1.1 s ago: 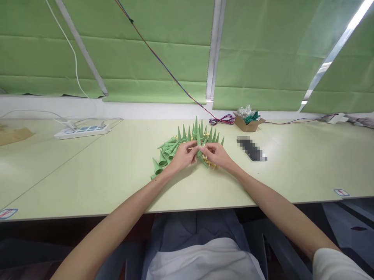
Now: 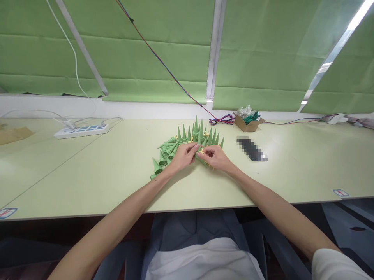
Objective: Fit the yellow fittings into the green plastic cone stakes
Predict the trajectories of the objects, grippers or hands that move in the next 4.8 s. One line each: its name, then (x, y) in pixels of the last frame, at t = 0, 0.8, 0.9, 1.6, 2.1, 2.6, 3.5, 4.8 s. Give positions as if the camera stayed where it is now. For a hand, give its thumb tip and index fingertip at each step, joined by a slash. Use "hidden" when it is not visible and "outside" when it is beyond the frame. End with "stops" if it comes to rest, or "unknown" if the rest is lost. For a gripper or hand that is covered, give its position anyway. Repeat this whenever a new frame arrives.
right hand: (197, 154)/(208, 161) (199, 158)/(210, 160) (200, 158)/(210, 161) (195, 156)/(210, 160) (196, 157)/(210, 160) (196, 158)/(210, 161) (194, 158)/(210, 160) (205, 157)/(205, 160)

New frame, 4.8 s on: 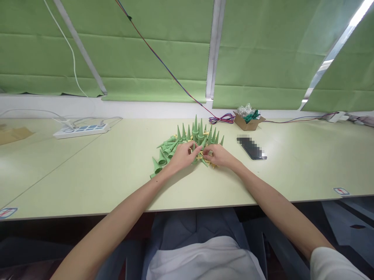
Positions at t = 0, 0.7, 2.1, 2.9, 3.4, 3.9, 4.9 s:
small yellow fitting: (202, 153) (204, 151) (204, 142) (203, 142) stops
left hand: (202, 147)/(198, 153) (203, 160)/(198, 157) (202, 148)/(204, 148) (202, 145)/(202, 145) stops
right hand: (205, 156)/(204, 159) (206, 151)/(206, 154) (205, 140)/(207, 145) (206, 140)/(207, 144) (206, 140)/(206, 143) (203, 143)/(202, 145) (202, 145)/(202, 146)

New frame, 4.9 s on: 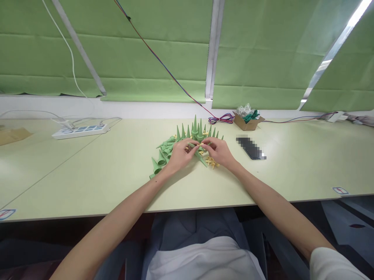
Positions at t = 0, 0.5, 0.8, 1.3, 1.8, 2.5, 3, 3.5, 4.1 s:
right hand: (202, 145)/(201, 146) (202, 144)/(205, 151) (202, 143)/(210, 153) (202, 146)/(203, 150) (202, 143)/(208, 154) (201, 146)/(202, 150) (202, 146)/(203, 151) stops

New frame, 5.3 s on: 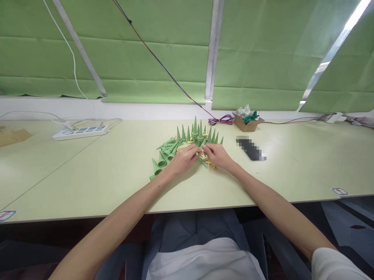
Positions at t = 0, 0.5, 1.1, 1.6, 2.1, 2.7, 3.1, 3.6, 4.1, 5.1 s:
right hand: (202, 145)/(208, 155) (202, 145)/(207, 155) (201, 145)/(210, 155) (202, 143)/(209, 157) (201, 147)/(202, 150) (202, 143)/(209, 154) (202, 144)/(205, 153) (202, 146)/(208, 153) (201, 147)/(202, 151) (201, 147)/(204, 153)

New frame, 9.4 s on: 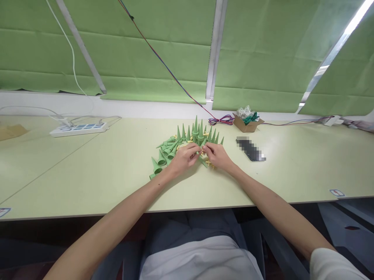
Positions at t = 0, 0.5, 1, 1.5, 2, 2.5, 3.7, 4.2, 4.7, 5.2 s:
green plastic cone stake: (198, 152) (198, 151) (198, 151) (199, 151) (200, 151) (194, 144) (202, 145) stops
left hand: (199, 153)/(202, 155) (200, 152)/(203, 153) (198, 153)/(203, 155) (197, 153)/(202, 156) (196, 153)/(203, 155) (201, 147)/(199, 145) (199, 149)/(201, 148) (200, 149)/(203, 149) (200, 150)/(203, 150) (200, 152)/(204, 152)
right hand: (203, 146)/(208, 155) (203, 145)/(209, 155) (203, 144)/(209, 154) (203, 145)/(210, 154) (202, 143)/(209, 155) (206, 140)/(207, 147) (211, 137)/(214, 143) (210, 140)/(214, 145) (213, 140)/(217, 146) (212, 144)/(216, 148)

